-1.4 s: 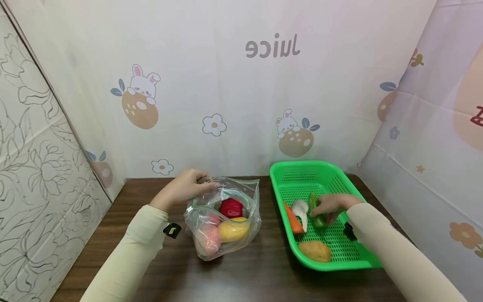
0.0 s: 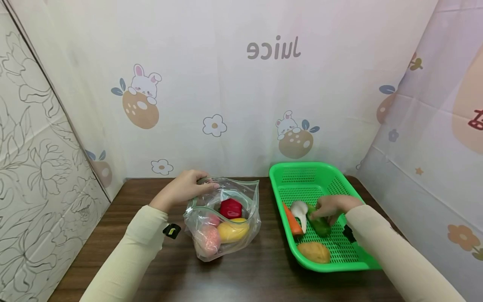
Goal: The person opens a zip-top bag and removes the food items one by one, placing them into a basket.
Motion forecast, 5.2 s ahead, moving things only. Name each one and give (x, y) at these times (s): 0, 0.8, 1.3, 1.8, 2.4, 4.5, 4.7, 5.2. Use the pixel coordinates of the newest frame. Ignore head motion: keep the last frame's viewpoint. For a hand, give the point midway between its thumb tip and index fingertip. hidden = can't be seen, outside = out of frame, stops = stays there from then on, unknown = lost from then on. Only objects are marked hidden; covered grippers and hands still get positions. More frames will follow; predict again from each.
pink peach: (208, 241) (208, 241) (208, 241) (208, 241) (208, 241) (209, 243) (214, 236) (221, 220)
right hand: (322, 218) (323, 207) (300, 191) (267, 199) (234, 216) (209, 231) (213, 232) (222, 225)

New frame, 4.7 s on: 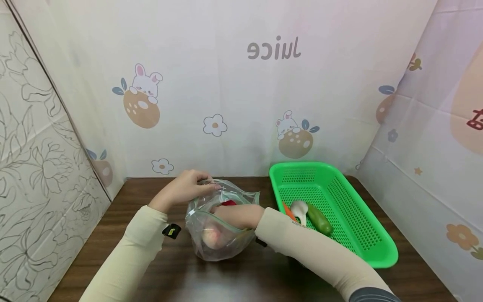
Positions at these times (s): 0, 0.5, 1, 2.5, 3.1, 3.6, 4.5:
pink peach: (214, 235) (221, 219) (226, 209) (286, 204) (330, 223) (341, 239) (341, 246)
right hand: (213, 231) (222, 224) (229, 213) (288, 207) (332, 224) (344, 238) (342, 247)

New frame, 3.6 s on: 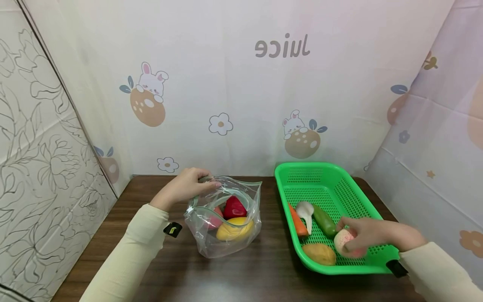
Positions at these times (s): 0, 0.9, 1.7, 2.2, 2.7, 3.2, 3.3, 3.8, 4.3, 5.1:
left hand: (221, 189) (223, 190) (221, 189) (222, 189) (226, 190) (226, 188) (226, 188) (227, 188) (229, 187) (231, 190)

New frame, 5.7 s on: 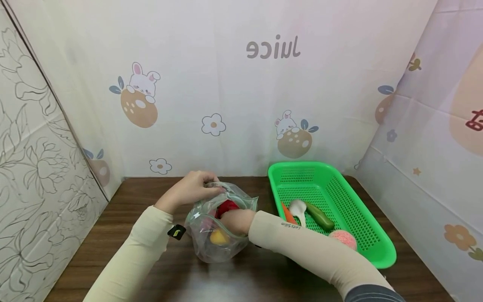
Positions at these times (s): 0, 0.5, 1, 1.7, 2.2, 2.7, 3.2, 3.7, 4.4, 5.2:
yellow mango: (221, 237) (219, 236) (217, 228) (224, 214) (226, 206) (230, 197) (246, 189) (265, 185) (309, 195) (332, 205)
right hand: (228, 236) (228, 238) (225, 223) (227, 219) (228, 210) (230, 201) (245, 195) (264, 189) (308, 197) (331, 200)

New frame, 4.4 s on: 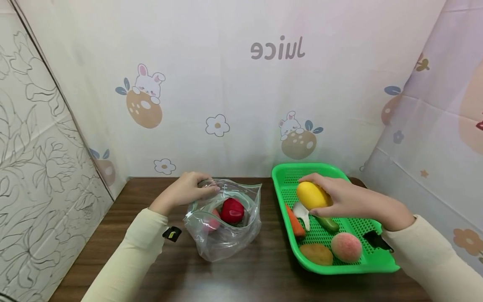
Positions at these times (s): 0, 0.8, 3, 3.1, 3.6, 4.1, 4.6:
yellow mango: (313, 197) (337, 207) (344, 221) stops
right hand: (312, 199) (336, 202) (332, 196) (326, 194) (309, 191) (272, 195) (249, 204)

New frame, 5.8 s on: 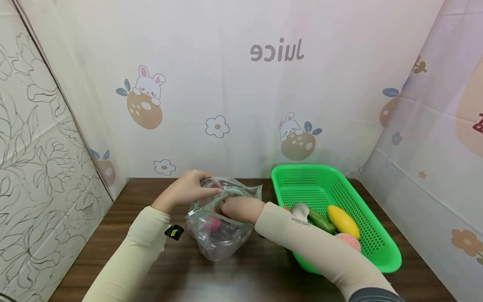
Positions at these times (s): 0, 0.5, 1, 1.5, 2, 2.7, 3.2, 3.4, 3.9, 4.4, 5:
red bell pepper: (227, 212) (224, 213) (223, 212) (222, 212) (221, 214) (220, 215) (221, 214) (221, 210) (229, 196) (254, 179) (289, 166)
left hand: (226, 192) (223, 193) (223, 196) (226, 190) (226, 190) (227, 186) (224, 186) (224, 185) (217, 188) (220, 186) (221, 186)
right hand: (233, 209) (234, 212) (236, 215) (235, 215) (230, 216) (231, 221) (226, 224) (225, 217) (233, 202) (258, 185) (291, 166)

